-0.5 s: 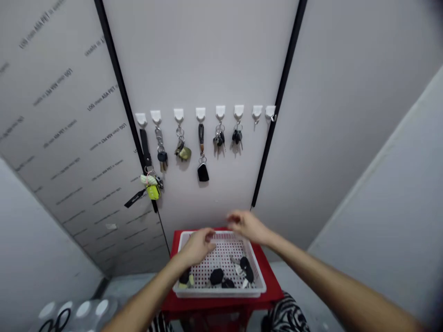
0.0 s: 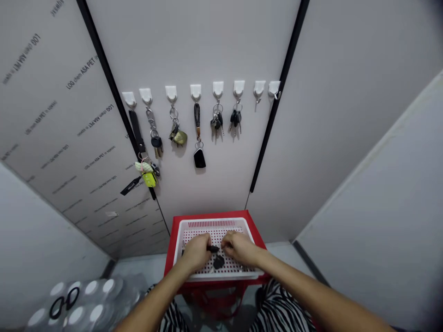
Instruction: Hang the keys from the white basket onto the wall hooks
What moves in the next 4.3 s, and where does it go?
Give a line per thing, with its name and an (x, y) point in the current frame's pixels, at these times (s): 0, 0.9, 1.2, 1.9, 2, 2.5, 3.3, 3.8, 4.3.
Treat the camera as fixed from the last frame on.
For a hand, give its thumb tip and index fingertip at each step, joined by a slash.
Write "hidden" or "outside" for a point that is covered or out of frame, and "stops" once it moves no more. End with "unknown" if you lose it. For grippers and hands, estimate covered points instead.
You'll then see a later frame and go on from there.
keys with oval black fob: (217, 255) (217, 203) (231, 171) (253, 109) (252, 112) (254, 120) stops
black keys with long blades: (248, 253) (248, 253) (248, 253) (248, 253) (248, 253) (248, 253) (234, 223) (229, 217) (264, 149)
left hand: (208, 254)/(210, 249) (212, 209)/(209, 206) (223, 181)/(223, 178) (238, 121)/(242, 115) (240, 125)/(245, 119) (225, 227)/(229, 222) (238, 232)/(237, 224) (228, 210)/(227, 208) (257, 158)/(259, 151)
right hand: (228, 248)/(223, 249) (227, 195)/(226, 201) (237, 155)/(236, 161) (263, 95)/(264, 99) (262, 99)/(261, 102) (242, 219)/(233, 212) (231, 208)/(235, 213) (232, 216)/(225, 217) (263, 140)/(260, 145)

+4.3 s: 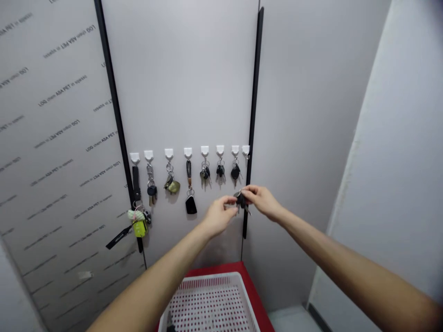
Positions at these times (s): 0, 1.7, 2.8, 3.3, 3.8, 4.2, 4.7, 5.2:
black keys on silver clip chain: (152, 188) (152, 188) (152, 188) (152, 188) (152, 188) (152, 188) (152, 185) (152, 174)
key bunch with brass charm: (172, 184) (172, 184) (172, 184) (172, 184) (172, 184) (172, 184) (169, 178) (165, 173)
black keys with long blades: (242, 200) (247, 168) stops
left hand: (237, 209)/(239, 202) (232, 286)/(229, 278) unknown

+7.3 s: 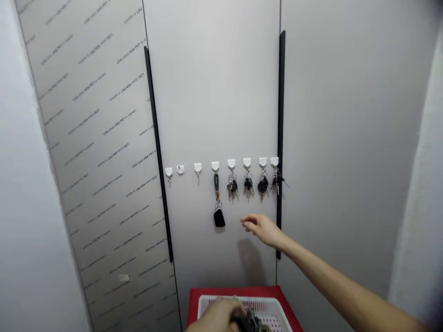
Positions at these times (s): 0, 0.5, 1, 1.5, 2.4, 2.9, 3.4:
neon green keychain with black strap: (249, 323) (235, 319) stops
bunch of silver and black keys: (232, 185) (232, 186) (237, 176) (232, 202) hidden hidden hidden
keys with oval black fob: (262, 185) (262, 185) (262, 185) (262, 185) (262, 183) (259, 168) (256, 152)
left hand: (241, 331)/(248, 319) (184, 175)/(183, 163) (222, 197)/(219, 198) (228, 194)/(226, 202) unknown
right hand: (245, 225)/(240, 225) (231, 184)/(234, 184) (236, 166)/(235, 168) (231, 200)/(227, 202) (269, 191)/(271, 187) unknown

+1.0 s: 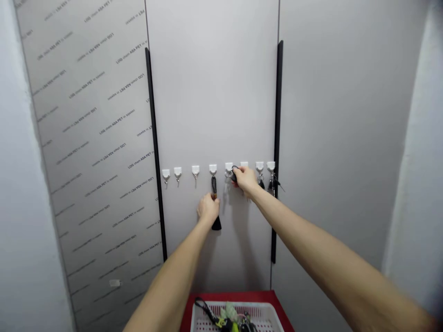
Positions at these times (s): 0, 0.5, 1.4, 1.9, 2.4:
bunch of silver and black keys: (234, 179) (230, 205) hidden hidden hidden
keys with oval black fob: (262, 184) (262, 184) (268, 190) (264, 174) (260, 157)
left hand: (218, 200)/(215, 201) (225, 197)/(223, 205) unknown
right hand: (233, 169)/(232, 171) (227, 204)/(224, 206) (265, 195)/(267, 191) unknown

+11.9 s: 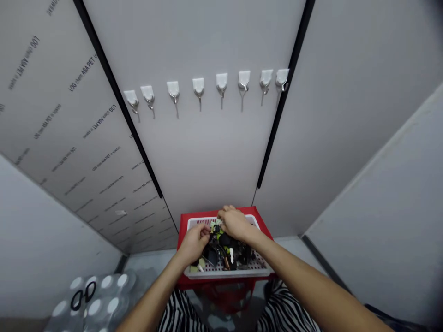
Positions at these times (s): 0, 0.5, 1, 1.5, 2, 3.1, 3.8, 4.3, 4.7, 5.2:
neon green keychain with black strap: (217, 231) (218, 227) (222, 213) (221, 204) (214, 200) (195, 208) (154, 180) (158, 173) (154, 169) (154, 169)
left hand: (208, 237)/(213, 233) (212, 232)/(216, 225) (215, 220)/(217, 211) (207, 214)/(212, 217) (224, 230)/(218, 219) (170, 170)/(173, 167) (130, 118)/(130, 126) (139, 115)/(135, 127) (161, 191)/(160, 185) (204, 263)/(208, 246)
right hand: (223, 225)/(218, 220) (219, 227)/(222, 227) (228, 203)/(230, 204) (235, 194)/(237, 198) (229, 196)/(230, 199) (179, 181)/(179, 188) (124, 133)/(128, 141) (136, 129)/(134, 137) (181, 185)/(178, 186) (217, 251)/(212, 244)

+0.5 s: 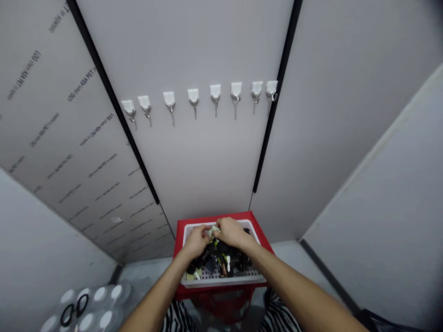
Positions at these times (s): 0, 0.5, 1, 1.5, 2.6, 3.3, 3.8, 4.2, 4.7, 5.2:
neon green keychain with black strap: (215, 233) (218, 219) (217, 210) (210, 206) (191, 214) (150, 186) (154, 179) (150, 175) stops
black fob with leather strap: hidden (202, 259) (202, 259) (202, 259) (202, 259) (202, 259) (202, 259) (202, 259) (206, 262) (204, 248)
left hand: (209, 238)/(212, 231) (210, 226)/(213, 217) (202, 220)/(208, 223) (220, 236)/(214, 225) (166, 177)/(169, 174) (127, 127)/(127, 135) (136, 124)/(132, 135) (157, 198)/(157, 191) (200, 270)/(204, 253) (196, 256)/(194, 251)
right hand: (215, 233)/(218, 232) (223, 208)/(225, 210) (230, 200)/(232, 204) (224, 202)/(225, 205) (175, 188)/(175, 195) (121, 142)/(125, 149) (133, 137)/(131, 145) (177, 191)/(174, 192) (214, 258)/(208, 250) (217, 244)/(213, 243)

